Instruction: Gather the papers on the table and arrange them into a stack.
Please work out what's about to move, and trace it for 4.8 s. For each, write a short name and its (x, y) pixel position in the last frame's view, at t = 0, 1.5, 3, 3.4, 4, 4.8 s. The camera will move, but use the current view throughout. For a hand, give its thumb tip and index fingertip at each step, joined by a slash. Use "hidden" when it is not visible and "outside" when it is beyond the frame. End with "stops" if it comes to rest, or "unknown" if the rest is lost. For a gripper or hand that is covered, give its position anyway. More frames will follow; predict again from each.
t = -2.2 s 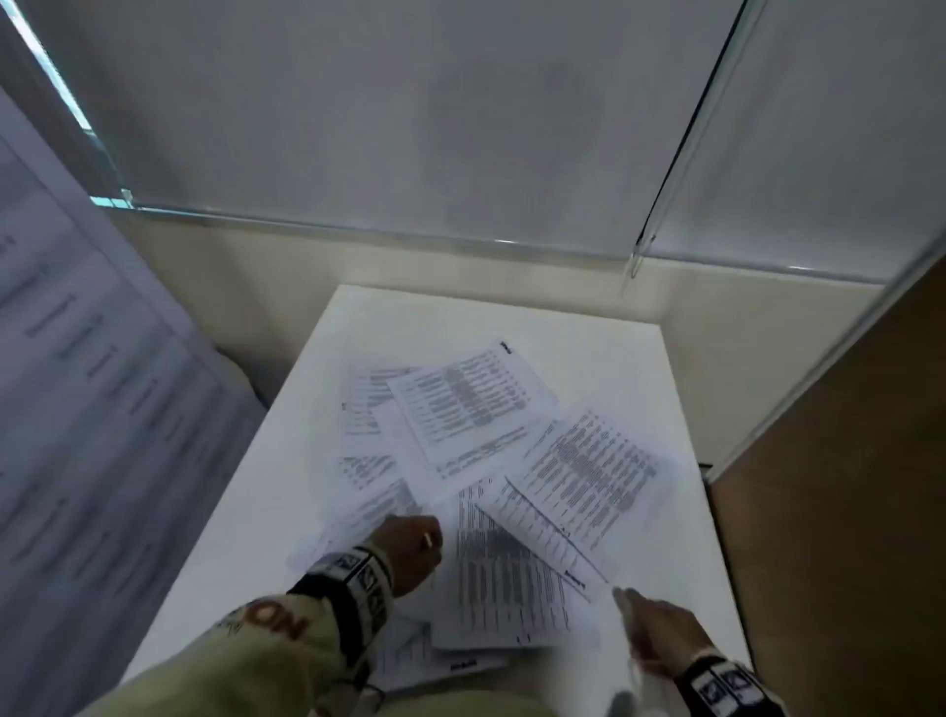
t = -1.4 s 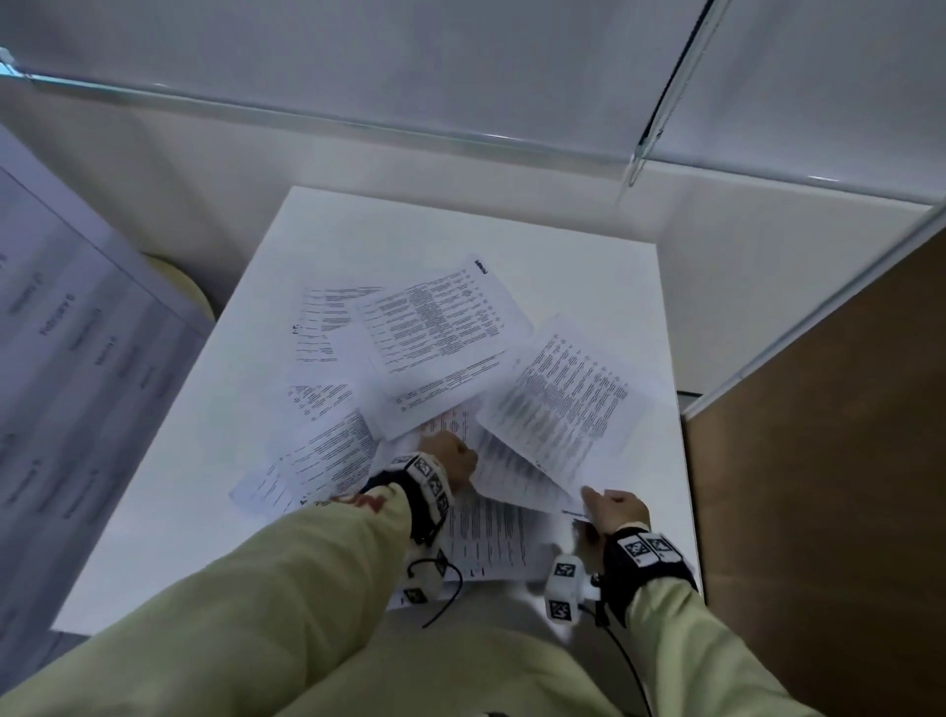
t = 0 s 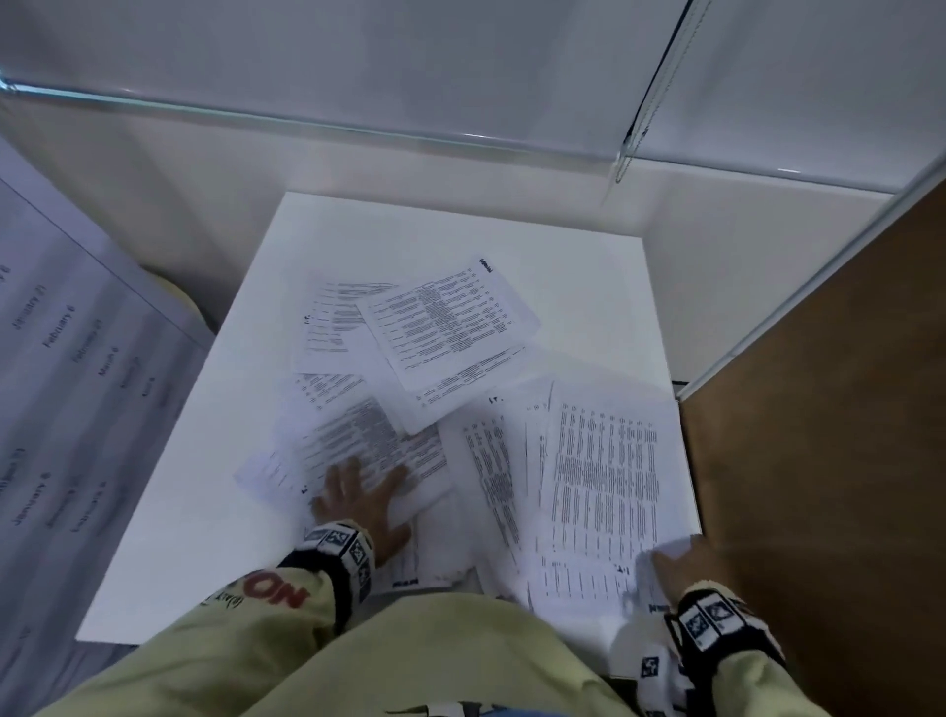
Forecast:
printed paper sheets: (606, 488) (580, 507) stops
printed paper sheets: (377, 451) (405, 491) (515, 509) (617, 527) hidden hidden
printed paper sheets: (318, 407) (318, 407) (345, 469) (350, 458) (344, 458) (366, 469)
left hand: (412, 525)/(399, 463) (389, 520)/(368, 475) (298, 498)/(295, 464) (489, 544)/(494, 483) (351, 471)/(327, 434) (327, 514)/(300, 476)
right hand: (655, 559)/(666, 573) (435, 517)/(463, 475) (572, 519)/(576, 516) (667, 563)/(693, 557) (518, 497)/(537, 478) (412, 507)/(431, 513)

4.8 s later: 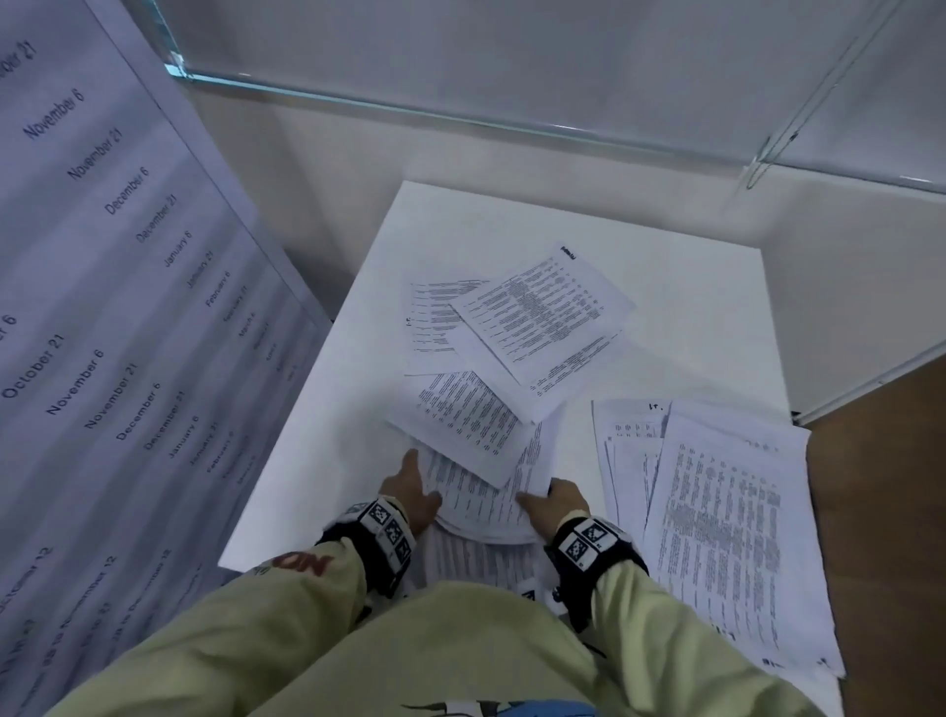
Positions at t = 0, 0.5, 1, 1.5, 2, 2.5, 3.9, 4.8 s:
printed paper sheets with bold corner label: (535, 318) (535, 318) (535, 318) (535, 318) (535, 318) (535, 318) (480, 445) (494, 437)
printed paper sheets: (476, 451) (535, 461) (505, 448) (527, 468) (700, 501) (704, 502) (713, 496) (713, 496)
left hand: (437, 488)/(411, 449) (506, 484)/(507, 433) (477, 493)/(473, 461) (460, 458)/(460, 413) (527, 501)/(538, 441) (516, 455)/(509, 407) (400, 427)/(374, 403) (437, 462)/(443, 446)
right hand: (518, 494)/(534, 502) (579, 488)/(592, 493) (544, 465)/(560, 469) (583, 489)/(586, 485) (780, 585)/(796, 572) (682, 471)/(694, 466) (537, 491)/(577, 468) (565, 485)/(578, 498)

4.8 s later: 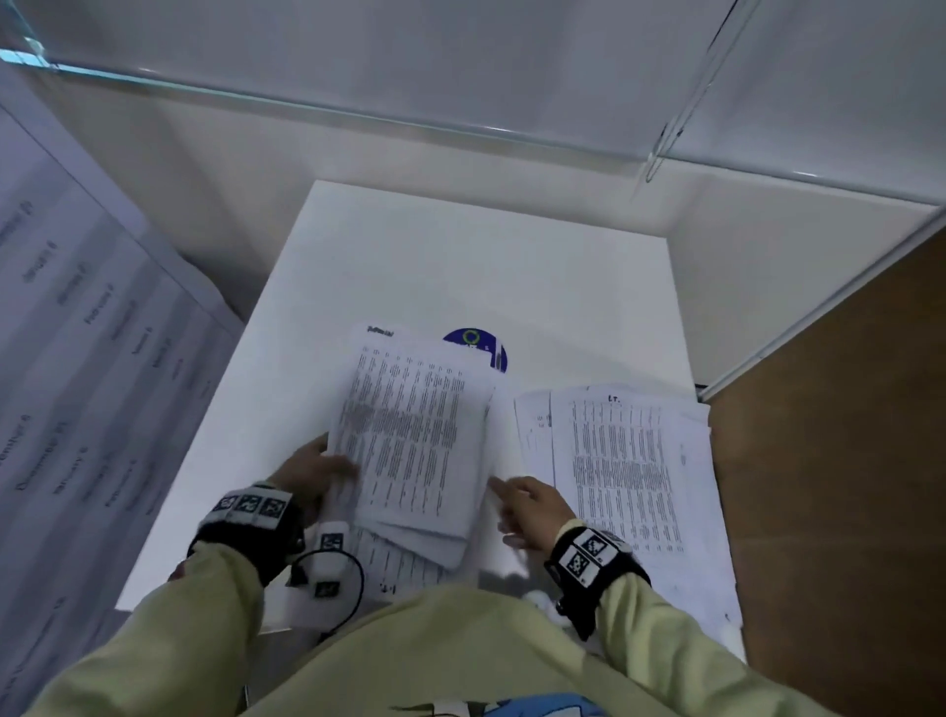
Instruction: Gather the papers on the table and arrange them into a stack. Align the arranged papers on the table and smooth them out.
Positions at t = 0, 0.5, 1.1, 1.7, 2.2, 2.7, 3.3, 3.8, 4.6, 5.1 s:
printed paper sheets with bold corner label: (414, 439) (568, 463) (571, 455) (445, 442) (457, 445) (444, 438) (453, 428) (454, 427) (454, 448) (478, 430)
left hand: (354, 471)/(361, 453) (533, 505)/(523, 471) (546, 477)/(508, 429) (404, 471)/(395, 423) (415, 461)/(382, 417) (419, 617)/(443, 500) (432, 584)/(448, 483) (446, 509)/(411, 443) (432, 470)/(373, 456) (426, 457)/(419, 424)
right hand: (482, 480)/(501, 491) (641, 478)/(647, 476) (614, 534)/(645, 504) (490, 480)/(527, 467) (483, 474)/(526, 467) (467, 585)/(477, 470) (457, 576)/(459, 483) (467, 514)/(503, 449) (474, 496)/(514, 492) (503, 463)/(533, 449)

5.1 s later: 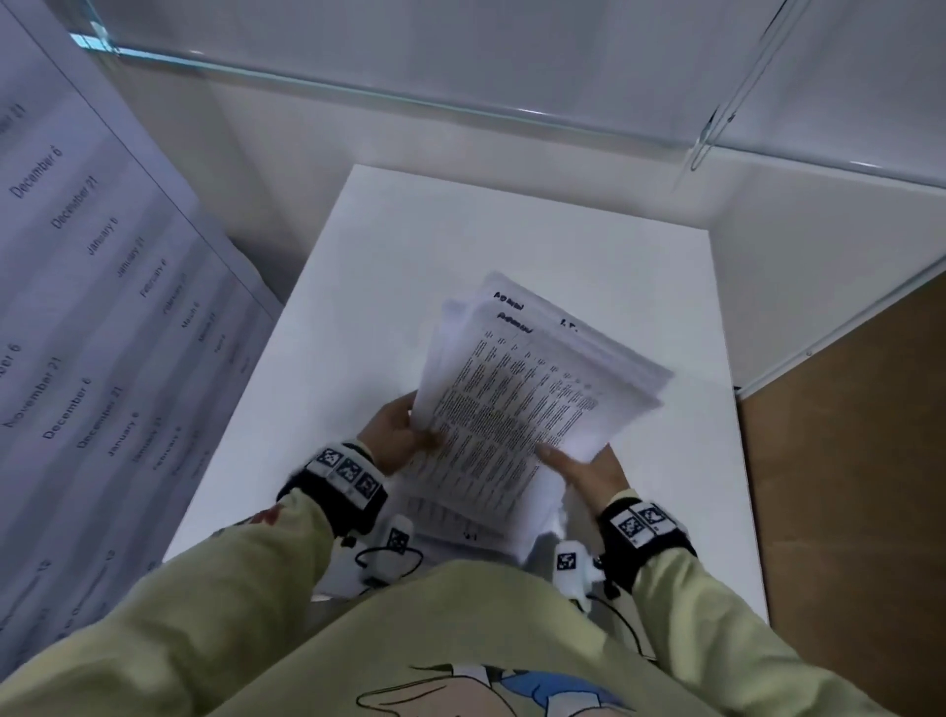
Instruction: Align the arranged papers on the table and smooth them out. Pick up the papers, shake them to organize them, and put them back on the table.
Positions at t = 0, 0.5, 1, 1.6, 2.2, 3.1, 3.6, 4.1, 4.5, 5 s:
printed paper sheets with bold corner label: (510, 414) (510, 307) (537, 353) (531, 394) (542, 387) (481, 497) (484, 484) (512, 407) (515, 405) (513, 394)
left hand: (459, 437)/(452, 405) (472, 329)/(458, 313) (482, 341)/(473, 316) (460, 315)/(456, 309) (500, 346)/(456, 249) (423, 464)/(380, 432) (420, 441)/(413, 419) (423, 398)/(426, 383) (419, 350)/(422, 364) (427, 336)/(422, 349)
right hand: (534, 448)/(563, 437) (565, 352)/(568, 341) (581, 370)/(585, 361) (599, 393)/(619, 376) (615, 374)/(622, 340) (532, 496)/(561, 503) (537, 491)/(579, 482) (583, 439)/(589, 424) (616, 398)/(615, 394) (624, 384)/(627, 387)

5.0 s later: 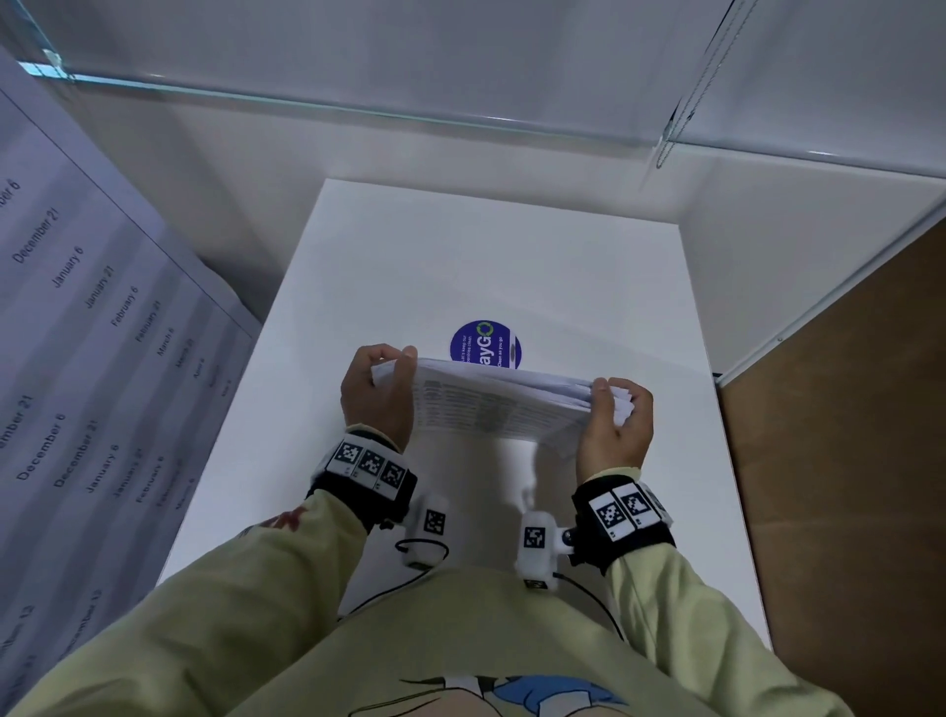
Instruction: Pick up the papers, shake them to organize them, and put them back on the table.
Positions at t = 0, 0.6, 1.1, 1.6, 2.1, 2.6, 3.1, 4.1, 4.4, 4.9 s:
printed paper sheets with bold corner label: (497, 399) (501, 396) (505, 404) (500, 414) (478, 368) (520, 354) (514, 388) (511, 422) (501, 408) (506, 422)
left hand: (407, 348)/(403, 362) (421, 356)/(399, 344) (421, 382)/(409, 379) (411, 369)/(383, 356) (434, 386)/(439, 373) (451, 367)/(446, 345) (445, 336)/(443, 343) (490, 371)/(487, 339) (424, 383)/(420, 363) (425, 434)/(424, 425)
right hand: (604, 383)/(608, 385) (596, 371)/(611, 390) (597, 424)/(606, 410) (590, 421)/(596, 406) (569, 432)/(587, 412) (568, 374)/(565, 377) (577, 367)/(586, 360) (518, 363)/(533, 335) (567, 428)/(591, 403) (577, 453)/(572, 439)

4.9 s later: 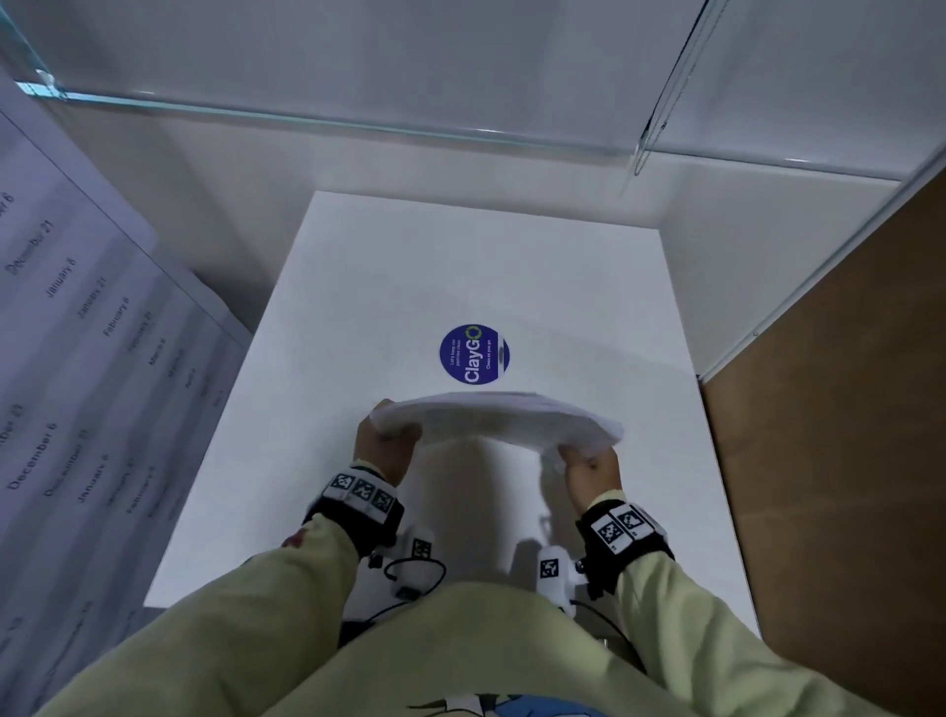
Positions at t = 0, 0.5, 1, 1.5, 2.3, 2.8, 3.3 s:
printed paper sheets with bold corner label: (495, 420) (512, 437) (469, 433) (461, 435) stops
left hand: (416, 433)/(414, 424) (414, 433)/(359, 423) (437, 507)/(433, 494) (406, 472)/(387, 461) (443, 493)/(456, 397) (436, 502)/(450, 397) (447, 498)/(446, 389)
right hand: (564, 448)/(560, 435) (536, 498)/(551, 488) (505, 482)/(509, 479) (532, 505)/(529, 499) (458, 480)/(464, 396) (470, 510)/(468, 405) (466, 495)/(470, 393)

